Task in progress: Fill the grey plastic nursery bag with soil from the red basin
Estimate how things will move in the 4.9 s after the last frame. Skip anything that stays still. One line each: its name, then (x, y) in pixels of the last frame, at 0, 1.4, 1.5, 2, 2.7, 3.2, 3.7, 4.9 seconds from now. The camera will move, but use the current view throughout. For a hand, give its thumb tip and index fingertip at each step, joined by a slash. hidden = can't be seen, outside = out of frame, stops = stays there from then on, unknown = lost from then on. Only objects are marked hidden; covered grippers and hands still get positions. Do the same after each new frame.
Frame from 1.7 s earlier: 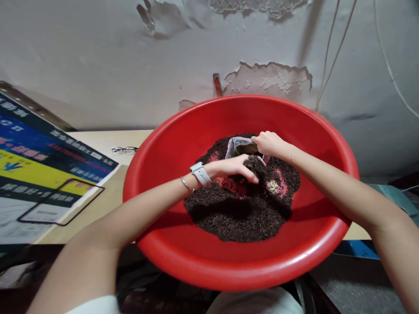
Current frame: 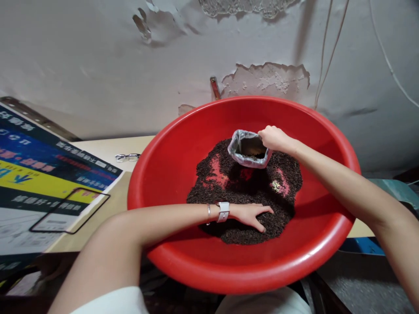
grey plastic nursery bag: (250, 150) (250, 154) (248, 147) (250, 158) (246, 157) (247, 158) (251, 160) (246, 158)
left hand: (264, 235)/(273, 216) (270, 199)/(271, 193) (266, 170)/(265, 166) (249, 159)/(250, 159) (263, 238)/(280, 215) (271, 222)/(274, 208) (256, 159)/(255, 153) (256, 239)/(268, 228)
right hand: (264, 139)/(261, 140) (265, 146)/(262, 149) (264, 146)/(262, 150) (260, 143)/(256, 145) stops

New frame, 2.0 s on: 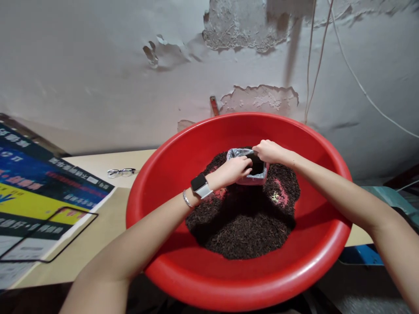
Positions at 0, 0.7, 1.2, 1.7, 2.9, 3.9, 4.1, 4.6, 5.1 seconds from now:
left hand: (249, 170)/(249, 169) (266, 250)/(281, 225) (273, 231)/(275, 218) (255, 169)/(254, 164) (259, 252)/(270, 240) (241, 159)/(241, 155) (240, 158)/(239, 158) (243, 160)/(240, 157) (241, 162)/(240, 157)
right hand: (259, 154)/(255, 155) (258, 155)/(254, 157) (259, 154)/(255, 156) (257, 155)/(253, 156) (256, 154)/(253, 156) (252, 154)/(250, 154) (233, 181)/(230, 180) (254, 249)/(232, 224) unknown

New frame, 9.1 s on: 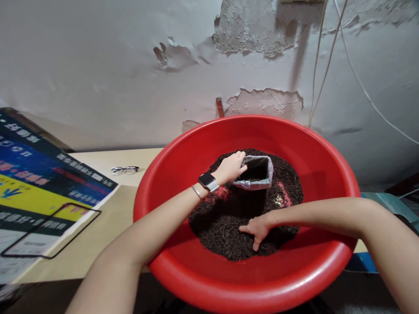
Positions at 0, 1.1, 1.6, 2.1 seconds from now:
right hand: (258, 255)/(239, 231) (238, 178)/(237, 174) (268, 248)/(250, 227) (268, 247)/(260, 238)

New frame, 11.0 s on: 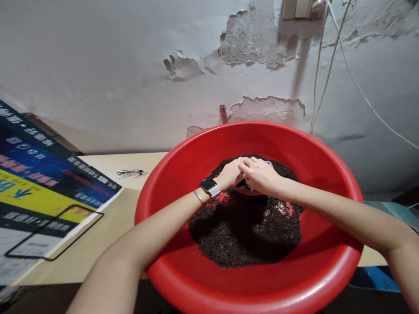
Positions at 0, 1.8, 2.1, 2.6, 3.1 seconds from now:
right hand: (247, 174)/(241, 171) (247, 264)/(246, 254) (233, 232)/(232, 227) (245, 170)/(246, 164) (240, 183)/(238, 184)

